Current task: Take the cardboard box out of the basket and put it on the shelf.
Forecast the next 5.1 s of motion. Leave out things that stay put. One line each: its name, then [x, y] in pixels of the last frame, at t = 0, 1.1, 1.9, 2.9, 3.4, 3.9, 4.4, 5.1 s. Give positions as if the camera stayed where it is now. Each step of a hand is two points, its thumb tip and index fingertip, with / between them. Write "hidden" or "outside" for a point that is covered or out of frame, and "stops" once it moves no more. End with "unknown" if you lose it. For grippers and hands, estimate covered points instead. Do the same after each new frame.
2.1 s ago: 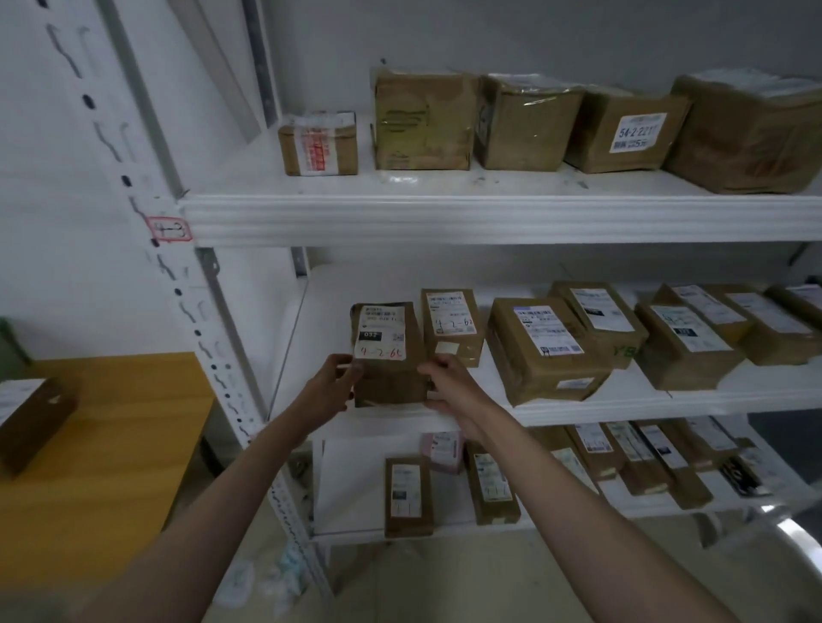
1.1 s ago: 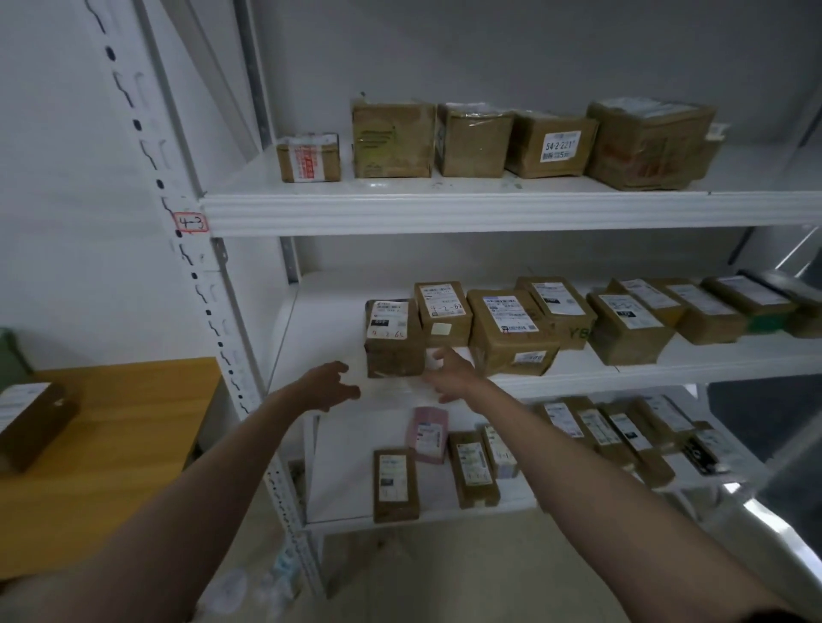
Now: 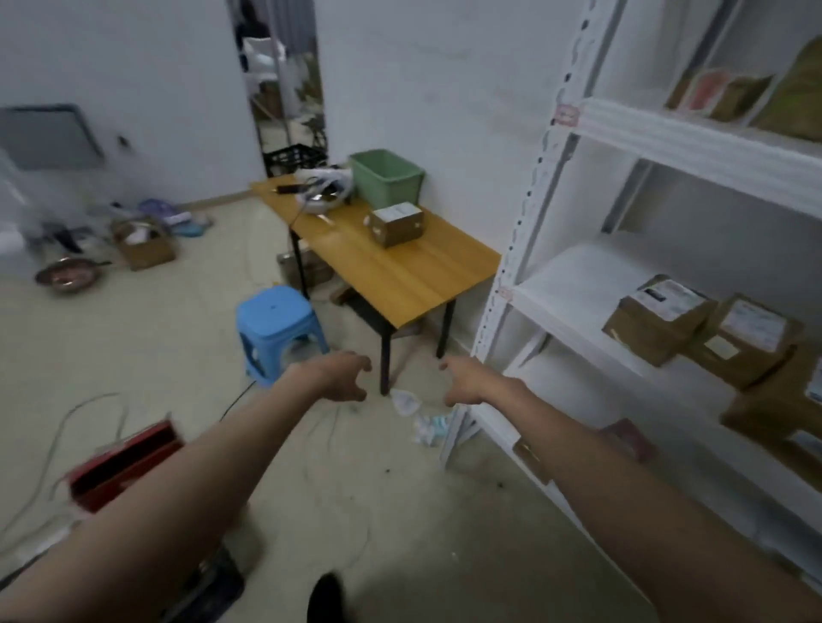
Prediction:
left hand: [366, 393]/[369, 365] outside outside outside outside outside outside outside
right hand: [444, 403]/[442, 367] outside outside outside outside outside outside outside

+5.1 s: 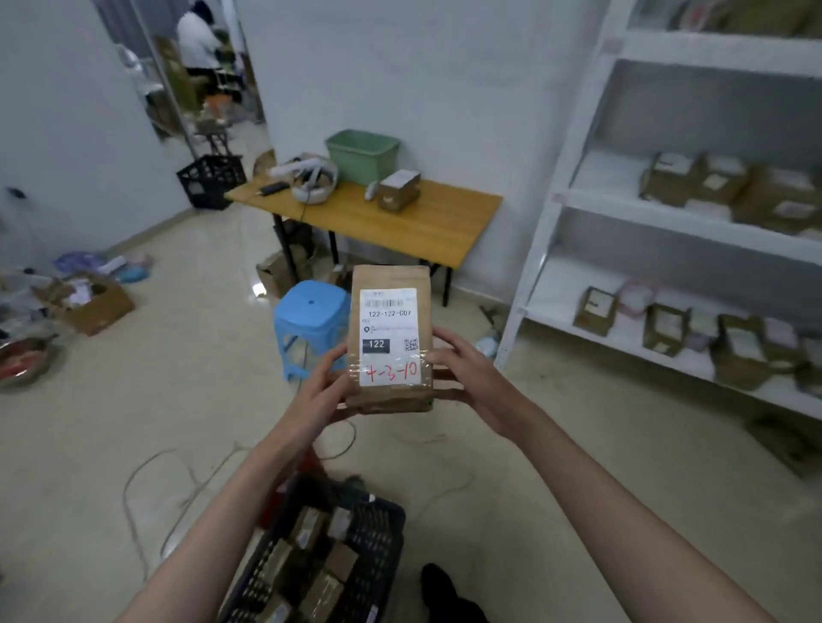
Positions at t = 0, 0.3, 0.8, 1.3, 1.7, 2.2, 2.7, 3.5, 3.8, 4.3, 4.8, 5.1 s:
taped cardboard box marked 4-3-10: [390, 338] [547, 306] outside outside outside outside outside outside outside hidden hidden hidden
left hand: [359, 377]/[362, 347] [500, 336]/[508, 300] [772, 297]/[793, 255] outside outside outside outside outside outside [756, 312]/[718, 301] [591, 431]/[555, 422] [530, 520]/[493, 517]
right hand: [425, 354]/[424, 329] [588, 334]/[589, 306] outside outside outside outside outside outside outside [814, 309]/[780, 302] [626, 386]/[582, 374] [547, 460]/[501, 451]

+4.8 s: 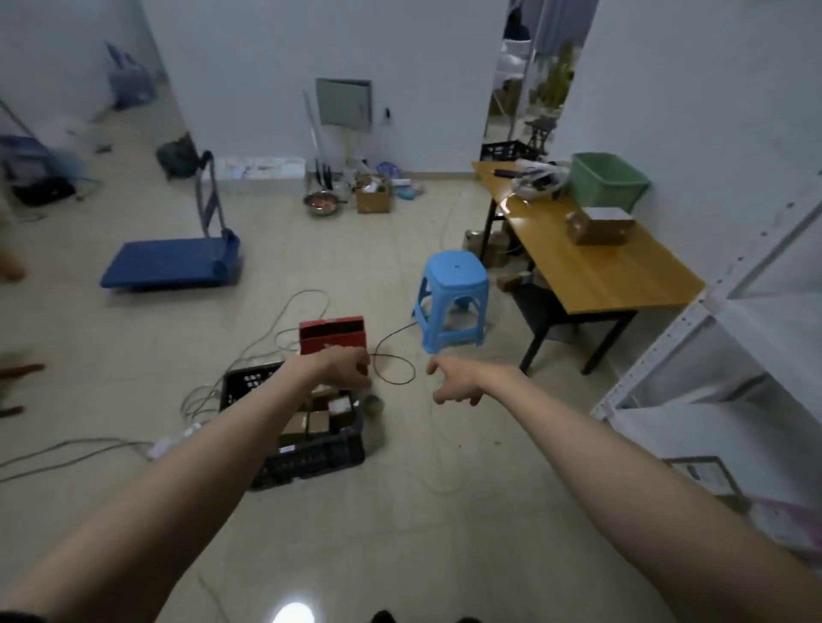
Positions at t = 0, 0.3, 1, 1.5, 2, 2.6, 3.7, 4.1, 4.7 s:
cardboard box marked 4-3-37: [295, 426] [295, 426] [295, 426] [295, 426] [295, 426] [284, 431] [268, 290] [296, 246] [357, 249]
left hand: [369, 385]/[368, 368] [284, 383]/[281, 369] [262, 354]/[253, 351] [250, 353]/[246, 349] [270, 407]/[265, 408] [282, 428]/[274, 429] [241, 283]/[244, 281] [262, 237]/[267, 233] [315, 232]/[335, 214]
right hand: [435, 397]/[429, 369] [337, 379]/[332, 356] [307, 342]/[300, 333] [275, 344]/[278, 336] [286, 400]/[293, 396] [288, 432]/[292, 429] [279, 272]/[278, 284] [305, 235]/[312, 246] [355, 242]/[368, 251]

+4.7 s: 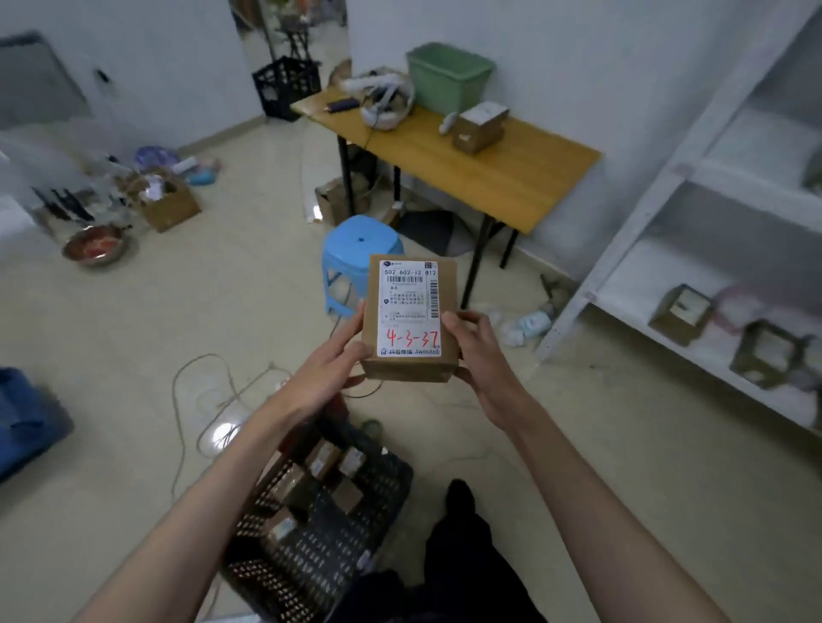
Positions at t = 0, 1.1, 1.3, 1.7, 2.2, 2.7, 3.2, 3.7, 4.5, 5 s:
cardboard box marked 4-3-37: [410, 317] outside hidden hidden hidden hidden hidden hidden hidden hidden
left hand: [369, 340]/[370, 292] outside unknown
right hand: [440, 318]/[448, 315] outside unknown

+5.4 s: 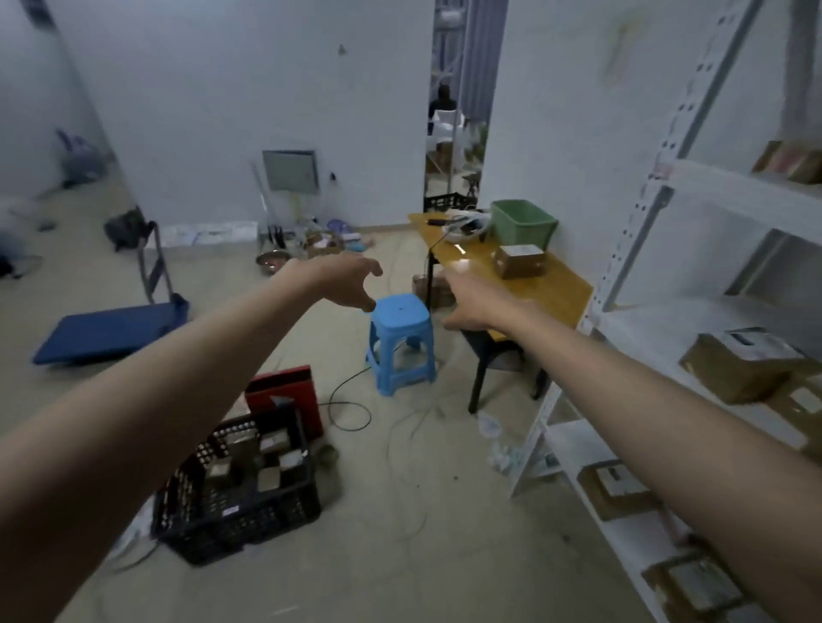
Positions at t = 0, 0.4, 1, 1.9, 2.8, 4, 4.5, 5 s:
small cardboard box marked 4-3-63: [268, 479] [268, 479] [268, 479] [268, 479] [265, 482] [248, 360] [259, 287] [323, 289]
left hand: [373, 304]/[378, 268] [277, 337]/[275, 316] [211, 384]/[207, 380] [218, 451]/[218, 453] [261, 485]/[260, 490] [242, 360]/[229, 358] [236, 285]/[246, 279] [297, 279]/[320, 267]
right hand: [440, 325]/[436, 277] [351, 329]/[342, 301] [265, 362]/[263, 350] [247, 439]/[251, 434] [265, 488]/[270, 488] [246, 347]/[270, 355] [267, 283]/[273, 287] [292, 294]/[345, 282]

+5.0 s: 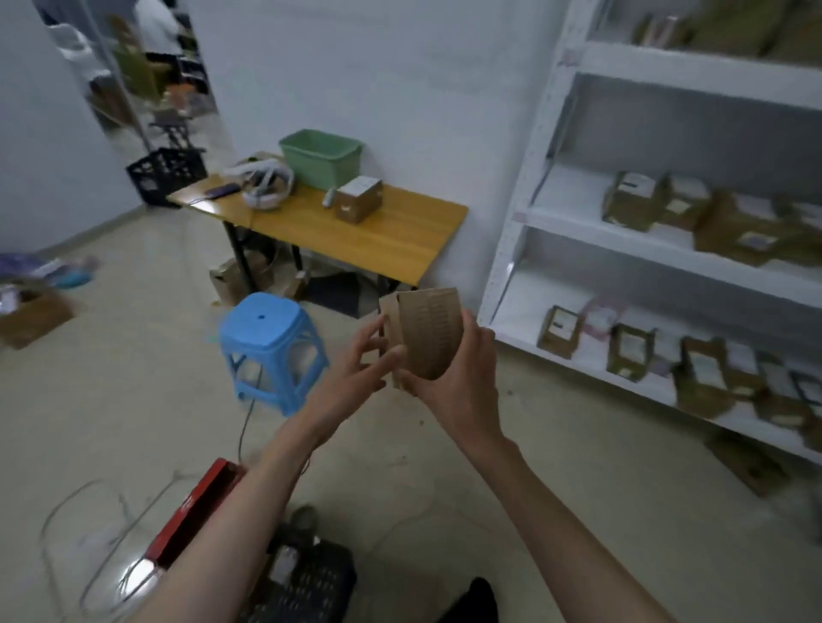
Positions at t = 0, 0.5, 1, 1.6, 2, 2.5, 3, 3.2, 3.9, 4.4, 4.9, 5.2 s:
small cardboard box marked 4-3-63: [423, 334] [618, 331] [698, 310] outside outside outside outside outside outside outside outside hidden
left hand: [405, 344]/[389, 307] [591, 315]/[605, 307] [646, 364]/[680, 260] [789, 279]/outside outside outside outside outside outside outside outside outside
right hand: [391, 371]/[461, 305] [636, 367]/[670, 316] [711, 355]/[740, 302] outside outside outside outside outside outside outside outside outside

